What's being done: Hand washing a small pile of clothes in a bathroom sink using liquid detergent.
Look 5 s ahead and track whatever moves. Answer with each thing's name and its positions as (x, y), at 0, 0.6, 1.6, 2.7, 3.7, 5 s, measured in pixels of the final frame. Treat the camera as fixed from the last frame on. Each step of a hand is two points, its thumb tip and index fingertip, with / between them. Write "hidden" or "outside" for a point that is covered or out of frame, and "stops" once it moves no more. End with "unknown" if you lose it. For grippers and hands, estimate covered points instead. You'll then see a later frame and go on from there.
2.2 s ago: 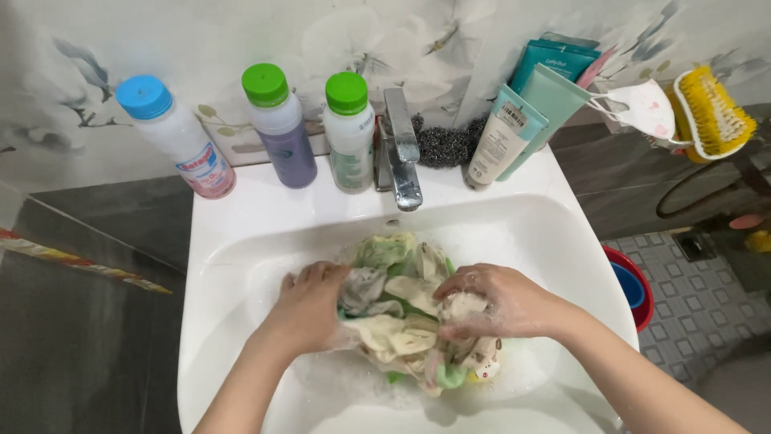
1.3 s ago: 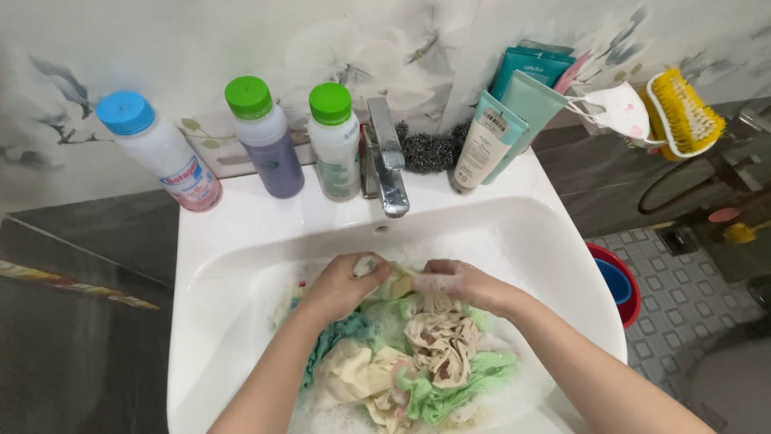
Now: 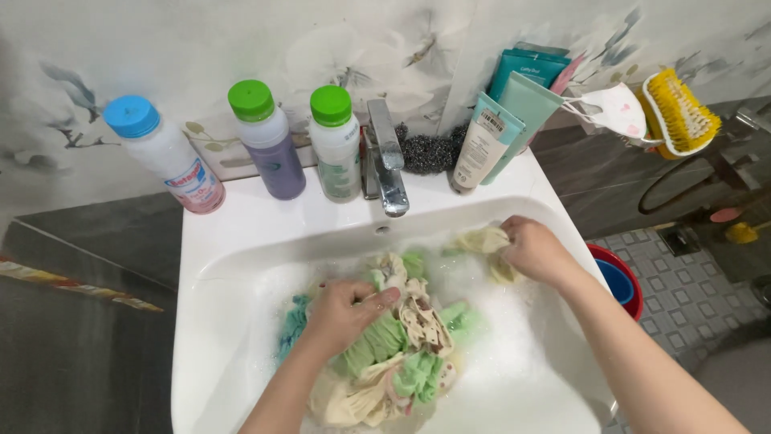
teal cloth: (294, 323) (294, 323) (294, 323) (294, 323) (294, 323) (259, 306)
pale yellow cloth: (488, 247) (491, 273) stops
cream cloth with brown spots: (420, 317) (386, 292) (455, 299) (480, 349) (514, 395) (514, 395)
green cloth with pink trim: (418, 375) (418, 375) (418, 375) (449, 345) (453, 291) (468, 321)
plain cream cloth: (355, 393) (355, 393) (355, 393) (355, 393) (383, 336) (371, 294)
green and white bib: (373, 341) hidden (383, 370) stops
left hand: (396, 294)/(364, 323) (386, 309)/(372, 257) (435, 324)/(424, 274) (420, 300)/(419, 276) (380, 241)/(392, 251) (333, 326)/(308, 271)
right hand: (500, 253)/(498, 234) (393, 306)/(388, 285) (476, 344)/(479, 334) (455, 358)/(476, 337) (455, 219)/(446, 229) (398, 285)/(401, 238)

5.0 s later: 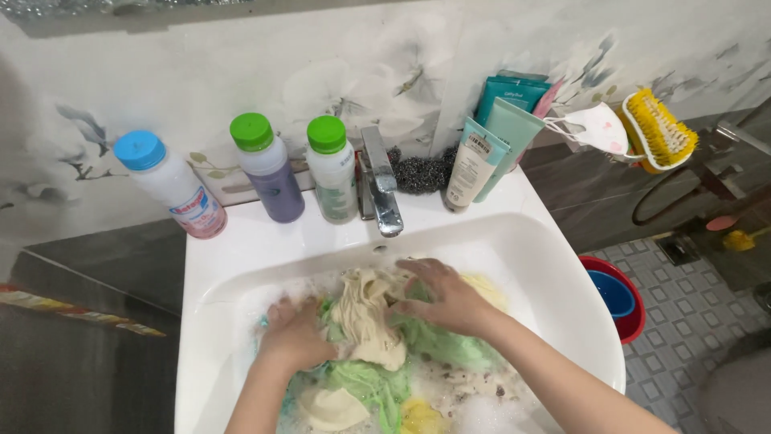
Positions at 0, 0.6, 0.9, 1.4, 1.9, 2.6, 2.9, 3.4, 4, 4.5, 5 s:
teal cloth: (261, 332) (317, 395) (317, 395) (317, 395) (358, 346) (397, 299) (381, 292) (353, 315) (381, 290) (418, 266) (390, 268)
gray patterned cloth: (304, 373) (304, 373) (304, 373) (304, 373) (304, 373) (304, 373) (304, 373) (304, 373) (304, 373) (304, 373) (333, 303)
green cloth with pink trim: (452, 340) (473, 376) stops
plain cream cloth: (371, 318) (398, 335) (408, 330) (432, 347) (485, 306) (450, 326) stops
orange-yellow and cream cloth: hidden (337, 350) (341, 323) (361, 309) (365, 307) (434, 298) (457, 282) (408, 299) (442, 258) (430, 263) (430, 263)
left hand: (335, 351)/(309, 297) (343, 310)/(326, 325) (344, 331)/(324, 301) (365, 266)/(350, 298) (379, 290)/(349, 309) (406, 270)/(396, 268) (387, 292)/(360, 289) (366, 284)/(365, 299) (375, 269)/(365, 294) (424, 281)/(421, 249) (321, 333)/(306, 300)
right hand: (397, 309)/(398, 262) (423, 349)/(414, 337) (407, 327)/(418, 302) (440, 333)/(435, 334) (425, 344)/(403, 302) (438, 263)/(442, 270) (481, 285)/(474, 253) (429, 310)/(422, 282) (456, 286)/(429, 252) (426, 267)/(415, 240) (409, 300)/(396, 268)

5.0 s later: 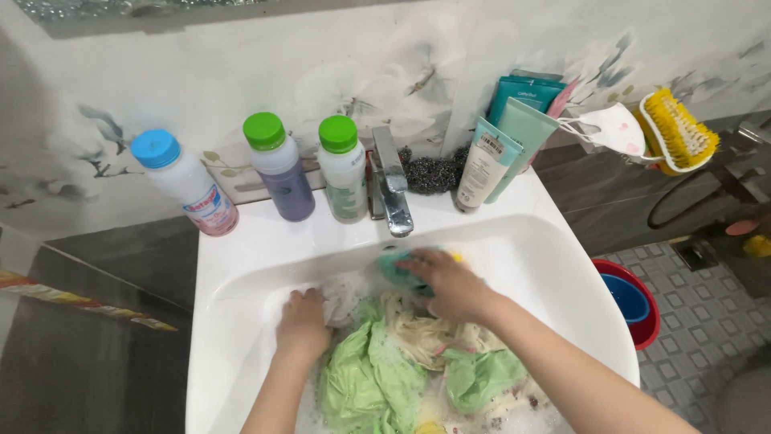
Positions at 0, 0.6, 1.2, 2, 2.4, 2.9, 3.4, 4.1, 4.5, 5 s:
teal cloth: (399, 268) (375, 290) (453, 296) stops
gray patterned cloth: (341, 299) (348, 282) (384, 299) (414, 293) (513, 271) (464, 306) (525, 289) stops
green and white bib: (367, 380) (367, 380) (367, 380) (367, 380) (401, 397) (370, 360) (346, 338) (361, 335) (384, 288) (455, 272)
cream cloth with orange print: hidden hidden hidden hidden hidden hidden hidden (352, 360) (358, 322) (397, 315)
left hand: (328, 327)/(314, 294) (358, 284)/(363, 290) (365, 254)/(375, 261) (397, 277)/(422, 281) (407, 340)/(374, 293) (375, 302)/(369, 302) (424, 345)/(408, 328) (339, 341)/(337, 325) (330, 298)/(341, 272) (389, 303)/(373, 282)
right hand: (417, 296)/(404, 264) (378, 314)/(387, 243) (401, 303)/(398, 305) (409, 301)/(404, 313) (545, 219)/(540, 227) (476, 297)/(477, 292) (404, 318)/(386, 279) (399, 376)/(368, 313) (428, 266)/(422, 270) (490, 217)/(467, 224)

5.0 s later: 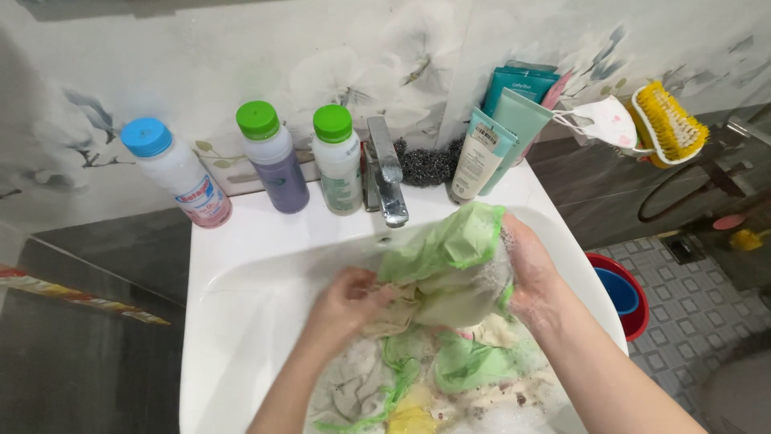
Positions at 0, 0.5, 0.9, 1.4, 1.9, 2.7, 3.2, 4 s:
green and white bib: (452, 259) (495, 245) (404, 283) (419, 270) (529, 237) (492, 269) (546, 303) (546, 303)
cream cloth with orange print: (392, 309) (309, 300) (343, 312) (356, 294) (389, 298) (399, 295) (429, 290) (374, 310)
white bib with green trim: (359, 386) (359, 386) (359, 386) (359, 386) (359, 386) (359, 386) (342, 402) (328, 416)
left hand: (384, 296)/(368, 276) (309, 280)/(292, 280) (328, 331)/(334, 286) (350, 310)/(341, 303) (376, 262)/(403, 276) (412, 321)/(402, 302) (417, 302)/(410, 287) (304, 388)/(298, 335)
right hand: (484, 209)/(462, 216) (523, 192)/(487, 201) (392, 312)/(390, 267) (444, 245)/(439, 267) (483, 280)/(497, 244) (472, 250)/(466, 249) (456, 292)/(453, 280) (373, 302)/(386, 297)

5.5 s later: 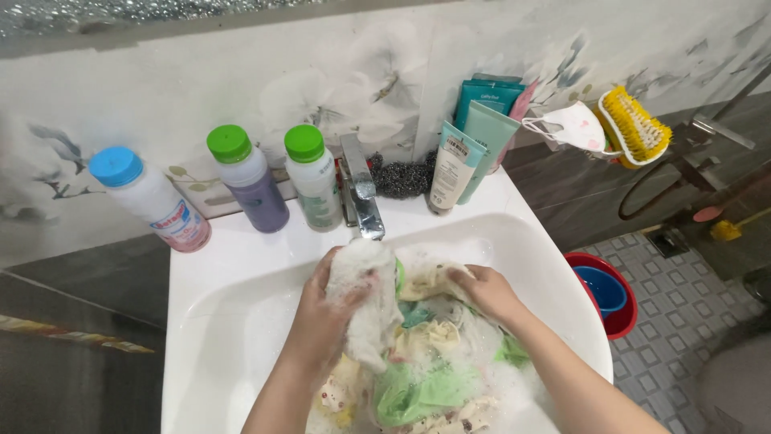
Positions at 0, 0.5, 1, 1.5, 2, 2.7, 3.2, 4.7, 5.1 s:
cream cloth with orange print: (431, 277) (413, 297) (417, 278) (423, 294) (431, 304) hidden hidden (476, 277) (476, 277)
white bib with green trim: (367, 295) (399, 340) (380, 299) (388, 308) (395, 310) (394, 317) (395, 322) hidden hidden
yellow cartoon-print cloth: (340, 388) (340, 388) (340, 388) (340, 388) (340, 388) (340, 388) (352, 335) (331, 306) (391, 288)
left hand: (369, 283)/(357, 250) (388, 299)/(395, 286) (377, 298)/(359, 289) (386, 321)/(368, 306) (386, 335)/(372, 309) (395, 332)/(382, 303) (387, 355)/(332, 300) (321, 310)/(335, 301) (358, 314)/(366, 300)
right hand: (449, 276)/(458, 272) (401, 316)/(415, 290) (438, 280)/(434, 262) (431, 281)/(434, 269) (443, 284)/(446, 273) (410, 310)/(413, 294) (404, 316)/(418, 273) (363, 347)/(353, 309) (428, 273)/(410, 264)

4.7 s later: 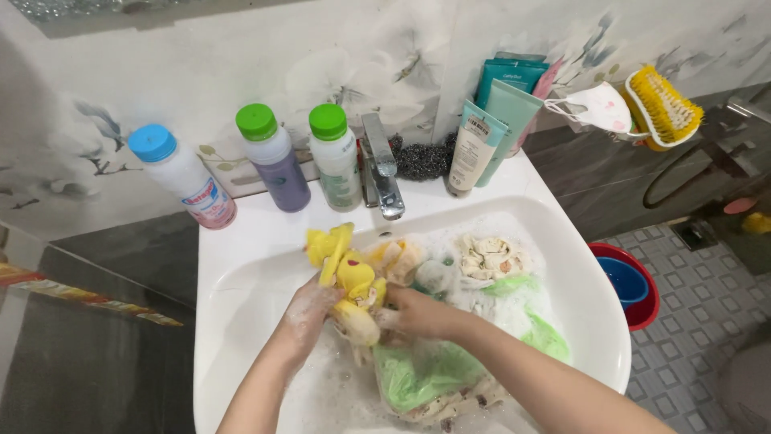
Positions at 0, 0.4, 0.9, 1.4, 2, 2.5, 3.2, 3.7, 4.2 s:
teal cloth: (424, 285) (424, 285) (424, 285) (424, 285) (424, 285) (424, 285) (373, 298) hidden hidden
plain cream cloth: (406, 311) (406, 311) (406, 311) (406, 311) (406, 311) (352, 297) (354, 321) (330, 303) (330, 303)
orange-yellow and cream cloth: (395, 257) (395, 257) (395, 257) (395, 257) (395, 257) (395, 257) (387, 261) (397, 266) (406, 271)
yellow cartoon-print cloth: (347, 277) (406, 258) (392, 292) (355, 315) (364, 318) (405, 295) (431, 308) (443, 303) (443, 302)
left hand: (337, 285)/(350, 278) (372, 290)/(381, 278) (340, 334)/(321, 309) (326, 286)/(345, 304) (321, 294)/(342, 304) (379, 329)/(333, 266) (373, 289)/(373, 295) (400, 303)/(392, 278) (412, 295)/(397, 269)
right hand: (377, 323)/(367, 286) (442, 249)/(425, 241) (412, 312)/(406, 284) (377, 346)/(356, 315) (361, 367)/(355, 338) (405, 315)/(408, 238) (422, 330)/(413, 293) (422, 297)/(447, 274) (429, 289)/(436, 262)

